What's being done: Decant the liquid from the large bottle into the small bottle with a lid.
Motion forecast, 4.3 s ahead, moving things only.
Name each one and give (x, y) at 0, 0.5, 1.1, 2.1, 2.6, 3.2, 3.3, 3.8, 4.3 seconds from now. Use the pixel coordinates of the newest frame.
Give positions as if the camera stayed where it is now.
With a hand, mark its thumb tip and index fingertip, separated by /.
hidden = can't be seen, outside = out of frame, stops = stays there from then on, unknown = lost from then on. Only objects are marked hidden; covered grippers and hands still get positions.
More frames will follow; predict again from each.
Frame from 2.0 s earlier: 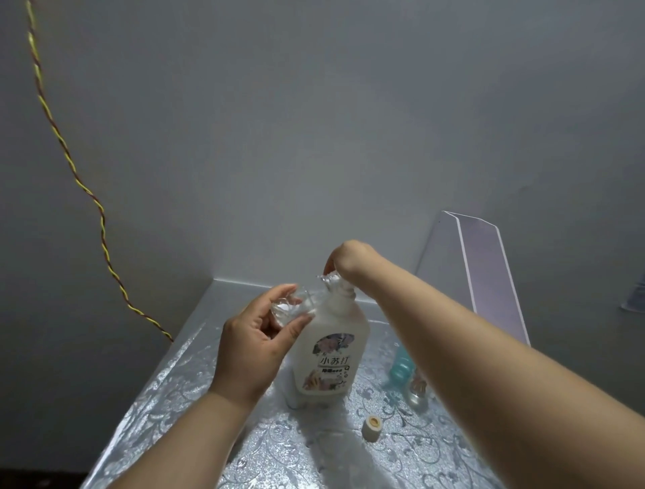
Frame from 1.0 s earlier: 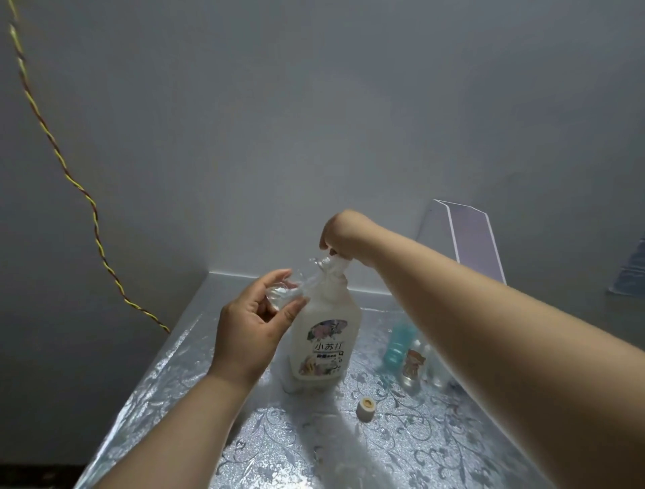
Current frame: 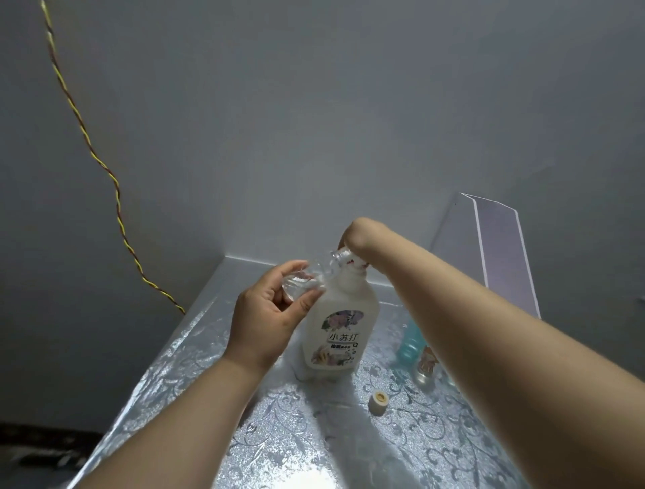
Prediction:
left hand: (322, 294)/(310, 266) (322, 291)/(311, 263) (322, 290)/(312, 264) (324, 288)/(301, 269) (323, 287)/(304, 267) (317, 282)/(303, 260) (318, 281)/(304, 260) (314, 284)/(300, 253) (313, 282)/(295, 245)
right hand: (355, 255)/(355, 258) (349, 236)/(348, 237) (360, 239)/(363, 249) (346, 241)/(342, 252) (344, 236)/(343, 238) (344, 247)/(341, 242) (344, 232)/(341, 229) (342, 250)/(342, 247) (344, 252)/(342, 243)

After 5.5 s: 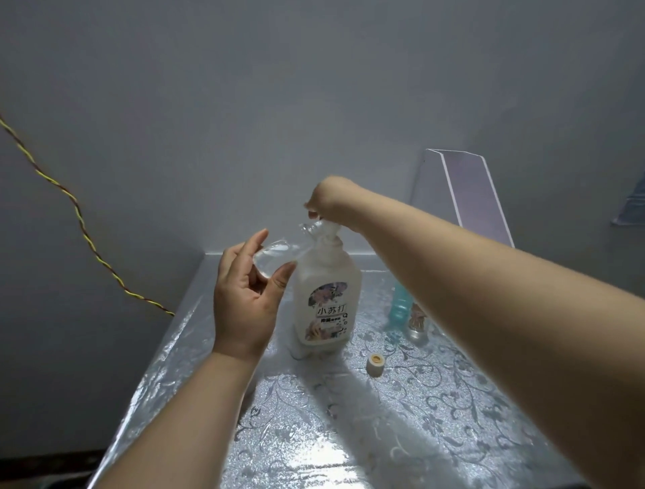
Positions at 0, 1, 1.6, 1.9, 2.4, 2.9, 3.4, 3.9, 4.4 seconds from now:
small clear bottle: (281, 252) (282, 255) (286, 253) (287, 259) stops
left hand: (290, 262)/(266, 228) (295, 263)/(269, 231) (297, 265)/(278, 235) (299, 269)/(283, 243) (301, 270)/(286, 249) (303, 272)/(288, 250) (302, 272)/(287, 251) (301, 271)/(285, 250) (300, 269)/(283, 247)
right hand: (318, 207)/(321, 207) (330, 226)/(336, 239) (319, 220)/(319, 230) (326, 221)/(323, 223) (320, 218)/(320, 222) (320, 205)/(325, 213) (327, 232)/(318, 222) (326, 222)/(316, 221) (317, 209)/(321, 214)

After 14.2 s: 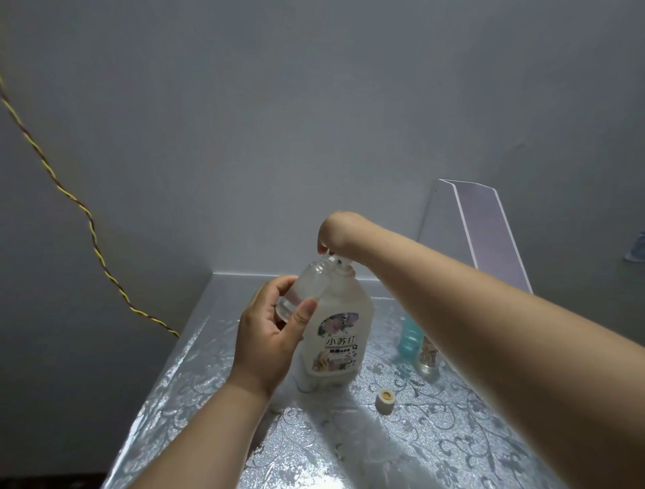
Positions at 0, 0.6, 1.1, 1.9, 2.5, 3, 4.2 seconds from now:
small clear bottle: (303, 288) (302, 289) (285, 286) (298, 298) (302, 302) (309, 314) (306, 311)
small cream screw cap: (385, 401) (385, 401) (385, 401) (352, 325) (321, 254) (325, 272) (320, 273)
left hand: (312, 299)/(306, 284) (305, 296)/(308, 281) (274, 286)/(299, 292) (306, 299)/(310, 302) (318, 312)/(322, 311) (328, 315)/(324, 305) (327, 314)/(321, 304)
right hand: (330, 245)/(330, 247) (325, 211)/(323, 236) (377, 250)/(370, 247) (387, 396)/(376, 390) (325, 260)/(312, 237) (298, 268)/(330, 259) (305, 256)/(321, 261)

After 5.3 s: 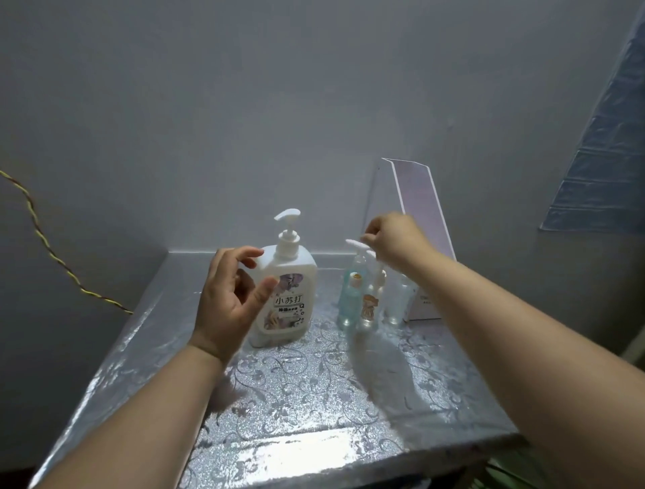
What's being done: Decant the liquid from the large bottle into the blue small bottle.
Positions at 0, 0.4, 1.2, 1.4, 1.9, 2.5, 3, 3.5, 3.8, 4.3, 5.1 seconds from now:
small clear bottle: (317, 294) (343, 306) (343, 306) (343, 306) (343, 306) hidden hidden hidden hidden hidden hidden
small blue bottle: (352, 295) (352, 295) (293, 275) (271, 280) (268, 279) (267, 278) (271, 283) (272, 283) (273, 282) (260, 271) (240, 260)
small white pump top: (360, 251) (360, 251) (316, 230) (297, 239) (298, 234) (299, 242) (306, 244) (313, 248) (312, 246) (344, 238) hidden
left hand: (272, 273)/(264, 253) (269, 271)/(264, 255) (282, 284)/(278, 254) (297, 292)/(282, 259) (284, 281)/(290, 266) (283, 284)/(288, 262) (288, 287)/(287, 266) (289, 287)/(287, 266) (289, 289)/(285, 267) (274, 278)/(275, 259) (256, 274)/(237, 247)
right hand: (363, 236)/(367, 244) (340, 244)/(344, 228) (301, 217)/(284, 197) (279, 218)/(283, 198) (273, 262)/(278, 247) (283, 263)/(290, 234) (286, 260)/(302, 235) (290, 258)/(307, 237) (293, 254)/(322, 234) (331, 241)/(349, 223) (311, 301)/(331, 279)

